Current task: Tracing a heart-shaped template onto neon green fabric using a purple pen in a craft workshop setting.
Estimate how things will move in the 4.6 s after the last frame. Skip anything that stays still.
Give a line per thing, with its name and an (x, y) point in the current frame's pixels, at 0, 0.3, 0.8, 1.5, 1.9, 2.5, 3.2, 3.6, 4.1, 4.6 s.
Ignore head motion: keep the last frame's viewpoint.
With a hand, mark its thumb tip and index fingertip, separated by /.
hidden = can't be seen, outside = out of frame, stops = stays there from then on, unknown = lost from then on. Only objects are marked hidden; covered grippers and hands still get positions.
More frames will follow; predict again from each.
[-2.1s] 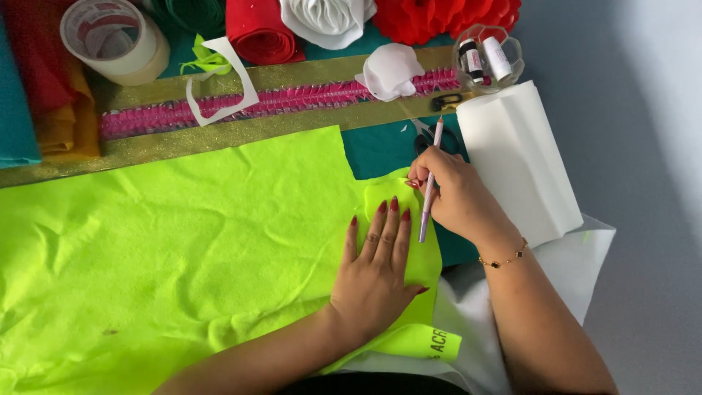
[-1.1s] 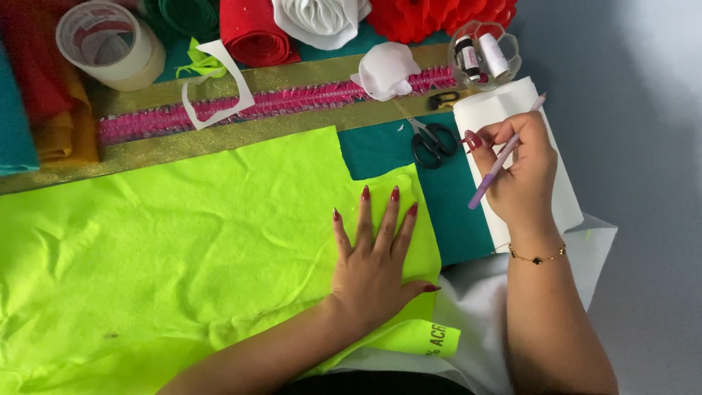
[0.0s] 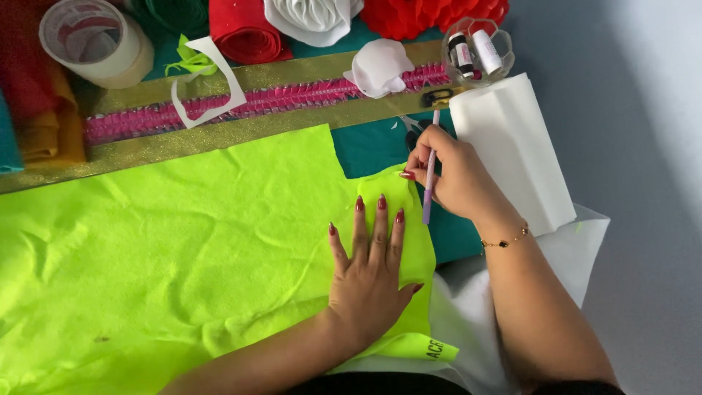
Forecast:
purple pen: (431, 167) (433, 163) (434, 164) (434, 164) (481, 149) (462, 126) (409, 137) (394, 148) (414, 139) (423, 128)
left hand: (423, 285)/(402, 211) (421, 282)/(398, 212) (428, 284)/(413, 214) (430, 275)/(405, 199) (430, 274)/(413, 203) (432, 281)/(415, 204) (428, 274)/(412, 202) stops
right hand: (410, 169)/(427, 163) (410, 171)/(428, 159) (409, 171)/(427, 162) (411, 172)/(429, 161) (471, 127)/(434, 129) (408, 149)/(411, 152) (372, 166)/(372, 164) (361, 177)/(362, 183) (370, 166)/(371, 167) (382, 150)/(382, 153)

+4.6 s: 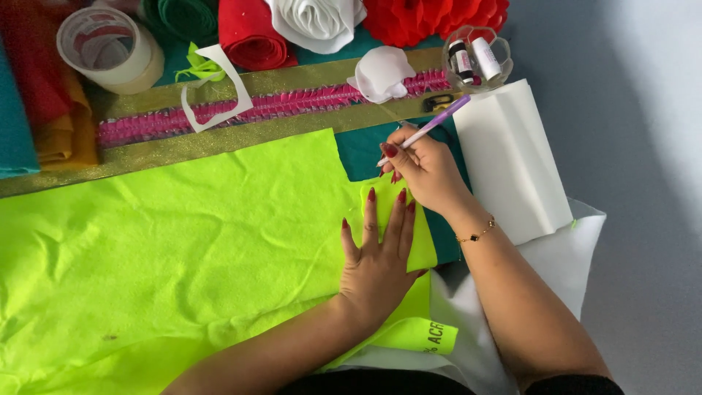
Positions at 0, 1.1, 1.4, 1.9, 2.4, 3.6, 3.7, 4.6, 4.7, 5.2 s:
purple pen: (424, 131) (412, 142) (510, 127) (437, 144) (377, 153) (372, 152) (373, 150) (391, 139) stops
right hand: (385, 152)/(385, 155) (373, 163)/(370, 166) (447, 115)/(437, 112) (393, 157)/(382, 156) (356, 179)/(355, 183) (354, 178)/(354, 184) (354, 175)/(353, 180) (369, 167)/(367, 172) stops

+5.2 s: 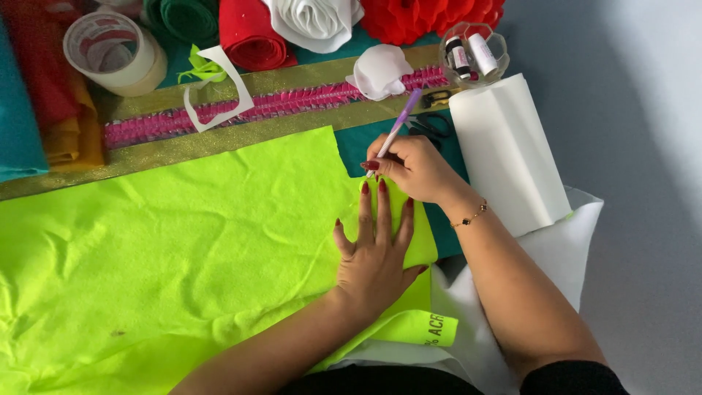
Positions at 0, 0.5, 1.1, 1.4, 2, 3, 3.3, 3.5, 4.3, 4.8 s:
purple pen: (393, 133) (395, 136) (412, 126) (605, 114) (609, 118) (411, 137) (404, 139) (404, 136) (401, 137) (409, 134)
right hand: (367, 159)/(364, 165) (372, 163)/(367, 168) (384, 147)/(380, 151) (553, 86)/(545, 84) (574, 95)/(551, 90) (380, 154)/(373, 162) (375, 155)/(371, 165) (379, 157)/(375, 167) (375, 159)/(371, 168) (385, 158)/(380, 165)

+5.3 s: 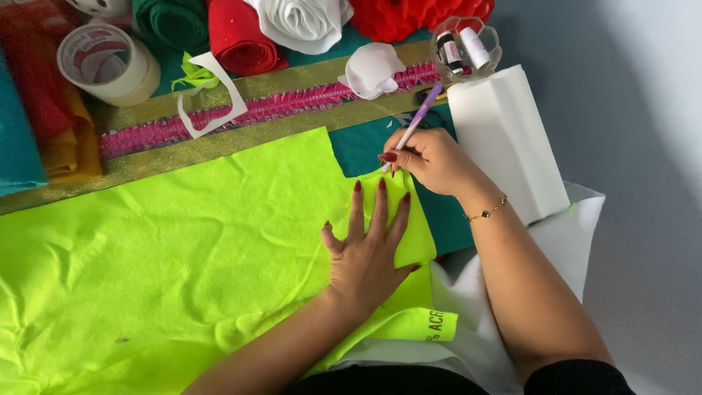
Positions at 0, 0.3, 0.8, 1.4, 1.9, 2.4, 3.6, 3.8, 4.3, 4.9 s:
purple pen: (412, 127) (406, 127) (400, 131) (420, 124) (398, 133) (399, 131) (412, 126) (416, 124) (429, 123) (404, 127)
left hand: (414, 266)/(407, 202) (414, 264)/(407, 202) (415, 264)/(408, 200) (411, 265)/(396, 193) stops
right hand: (388, 152)/(384, 159) (379, 153)/(375, 162) (379, 153)/(375, 160) (394, 151)/(389, 154) (374, 156)/(371, 165) (376, 152)/(372, 161) (392, 152)/(388, 158) (396, 150)/(392, 156) (408, 149)/(403, 155) (380, 153)/(374, 158)

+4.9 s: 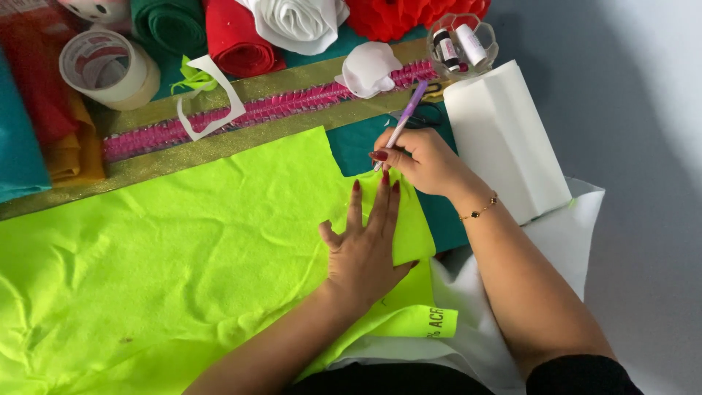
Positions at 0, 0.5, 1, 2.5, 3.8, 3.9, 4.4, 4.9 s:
purple pen: (400, 125) (392, 131) (410, 115) (412, 114) (388, 129) stops

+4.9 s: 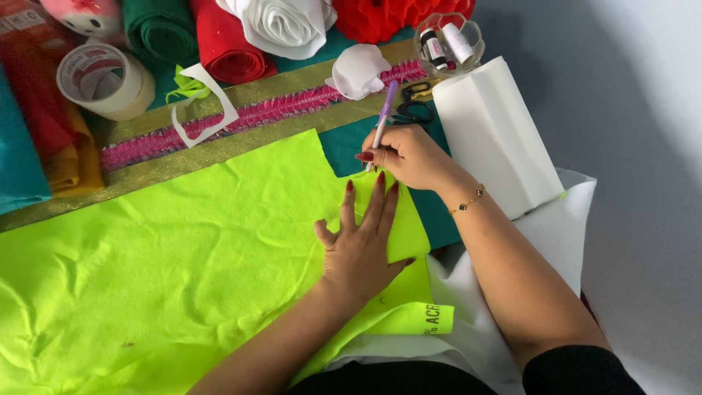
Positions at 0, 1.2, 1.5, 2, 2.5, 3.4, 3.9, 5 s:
purple pen: (381, 126) (397, 123) (401, 121) (412, 119) (419, 124) (472, 96) (445, 174) (442, 178)
neon green heart-shaped template: (374, 190) (373, 190) (372, 190) (373, 189) (372, 189) (373, 196) (394, 242) (394, 254)
left hand: (408, 259)/(394, 190) (406, 262)/(393, 187) (406, 262)/(393, 187) (406, 262)/(392, 188) (406, 264)/(393, 188) (387, 220)/(347, 173) (366, 231)/(375, 234) (357, 259)/(376, 245)
right hand: (361, 151)/(360, 158) (377, 147)/(375, 154) (380, 146)/(378, 151) (387, 142)/(385, 147) (393, 147)/(391, 154) (451, 120)/(449, 149) (447, 162)/(463, 162) (443, 191)/(452, 199)

